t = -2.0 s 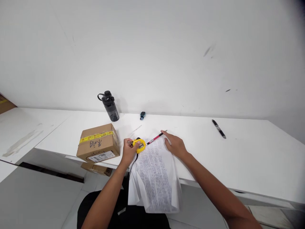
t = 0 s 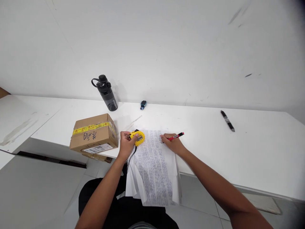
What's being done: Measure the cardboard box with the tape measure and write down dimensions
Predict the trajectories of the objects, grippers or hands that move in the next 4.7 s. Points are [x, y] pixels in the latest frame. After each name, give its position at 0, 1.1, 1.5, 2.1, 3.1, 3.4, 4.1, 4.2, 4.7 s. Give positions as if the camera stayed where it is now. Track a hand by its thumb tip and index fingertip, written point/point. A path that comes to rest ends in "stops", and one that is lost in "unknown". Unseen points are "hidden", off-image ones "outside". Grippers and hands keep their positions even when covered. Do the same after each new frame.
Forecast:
yellow tape measure: [138, 137] [138, 138] [138, 137] [138, 141] [64, 142] [69, 139] [112, 128] [113, 127] [75, 137]
red pen: [175, 137] [176, 137] [176, 138] [175, 143] [119, 164] stops
left hand: [137, 134]/[129, 133] [138, 134]/[129, 133] [138, 134]/[130, 133] [137, 138]/[130, 137] [79, 149]/[69, 146] [79, 150]/[75, 142] [78, 149]/[75, 142] [77, 150]/[74, 142] [75, 150]/[73, 142]
right hand: [161, 135]/[169, 143] [162, 135]/[169, 142] [162, 135]/[171, 142] [163, 135]/[163, 135] [67, 148]/[61, 138] [74, 145]/[69, 137] [116, 133]/[112, 126] [115, 133]/[112, 126] [80, 144]/[76, 135]

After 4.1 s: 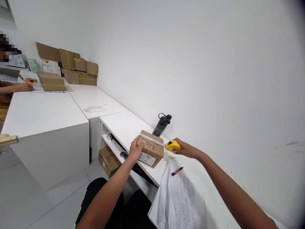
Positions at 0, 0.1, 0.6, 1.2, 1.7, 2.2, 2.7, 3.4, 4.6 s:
yellow tape measure: [173, 146] [173, 146] [149, 135] [150, 131] [153, 136] [170, 161] [166, 150] [156, 139] [170, 146]
small cardboard box with yellow tape: [151, 149] [151, 149] [151, 149] [152, 153] [152, 153] [153, 151] [151, 151] [150, 156] [153, 153]
left hand: [144, 142]/[140, 136] [144, 143]/[140, 136] [144, 142]/[140, 135] [147, 147]/[136, 143] [145, 145]/[138, 137] [145, 145]/[138, 136] [145, 145]/[138, 136] [137, 146]/[138, 146] [148, 143]/[145, 136]
right hand: [174, 152]/[172, 145] [174, 151]/[172, 145] [150, 141]/[149, 133] [149, 130]/[150, 126] [151, 137]/[151, 132] [171, 163]/[168, 154] [166, 152]/[165, 143] [157, 141]/[160, 132] [170, 149]/[167, 139]

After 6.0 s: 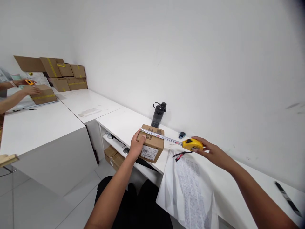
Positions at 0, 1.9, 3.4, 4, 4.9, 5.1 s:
yellow tape measure: [193, 145] [158, 129] [176, 160] [177, 162] [177, 159] [177, 159]
red pen: [180, 156] [180, 156] [224, 176] stops
small cardboard box with yellow tape: [152, 144] [152, 130] stops
left hand: [144, 135]/[141, 129] [148, 127]/[141, 121] [180, 162]/[175, 160] [180, 163]/[175, 159] [180, 161]/[168, 153] [180, 160]/[169, 152]
right hand: [194, 148]/[191, 138] [159, 138]/[161, 122] [208, 164]/[208, 174] [207, 163]/[203, 171] stops

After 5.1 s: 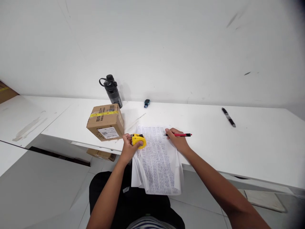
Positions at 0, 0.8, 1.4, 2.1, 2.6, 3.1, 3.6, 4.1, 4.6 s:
yellow tape measure: [139, 141] [138, 140] [139, 140] [138, 140] [139, 140] [139, 140] [138, 140] [135, 141] [108, 163]
red pen: [180, 135] [178, 135] [179, 135] [178, 135] [179, 134] [181, 134] [179, 134] [178, 137] [141, 135]
left hand: [141, 141]/[130, 138] [138, 138]/[135, 130] [138, 138]/[136, 131] [138, 139]/[136, 131] [138, 139]/[136, 131] [138, 139]/[136, 131] [138, 139]/[136, 132] [134, 140]/[131, 133] [100, 172]/[100, 153]
right hand: [166, 129]/[167, 137] [164, 132]/[168, 140] [165, 132]/[169, 141] [165, 132]/[167, 140] [167, 132]/[168, 139] [168, 132]/[168, 139] [166, 133]/[168, 140] [165, 129]/[164, 133] [106, 177]/[106, 146]

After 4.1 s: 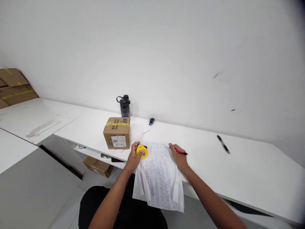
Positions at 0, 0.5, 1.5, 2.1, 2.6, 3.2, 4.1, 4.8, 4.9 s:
yellow tape measure: [142, 151] [126, 159] [138, 124] [141, 132] [112, 144] [112, 138] [136, 143] [143, 147] [145, 146]
red pen: [181, 152] [150, 145] stops
left hand: [142, 149]/[139, 143] [121, 163]/[120, 151] [109, 124]/[106, 128] [100, 117]/[101, 124] [121, 113]/[119, 117] [120, 117]/[117, 120] [132, 116]/[124, 123] [143, 133]/[133, 140] [140, 129]/[135, 136]
right hand: [170, 144]/[168, 148] [124, 170]/[124, 146] [138, 126]/[136, 117] [138, 138]/[138, 127] [107, 146]/[110, 136] [109, 139]/[110, 130] [132, 147]/[135, 136] [140, 150]/[142, 140] [144, 150]/[144, 141]

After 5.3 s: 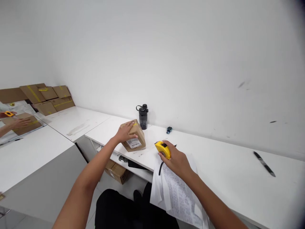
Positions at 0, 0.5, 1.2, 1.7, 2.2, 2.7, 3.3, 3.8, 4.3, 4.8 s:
yellow tape measure: [163, 149] [144, 147] [146, 171] [145, 159] [148, 156] [143, 146] [145, 157] [147, 168] [149, 176] [159, 148]
small cardboard box with yellow tape: [133, 135] [134, 144] [130, 143] stops
left hand: [136, 137]/[133, 123] [129, 146]/[123, 137] [139, 175]/[145, 153] [136, 157]/[141, 147] [158, 171]/[147, 145] [142, 155]/[140, 138] [140, 165]/[134, 155] [142, 179]/[136, 165] [134, 181]/[125, 183] [123, 159]/[116, 159]
right hand: [162, 152]/[162, 141] [142, 152]/[144, 141] [157, 176]/[145, 155] [150, 160]/[144, 143] [154, 153]/[150, 144] [144, 147]/[143, 136] [140, 164]/[138, 150] [142, 177]/[139, 162] [146, 180]/[145, 165] [157, 149]/[157, 147]

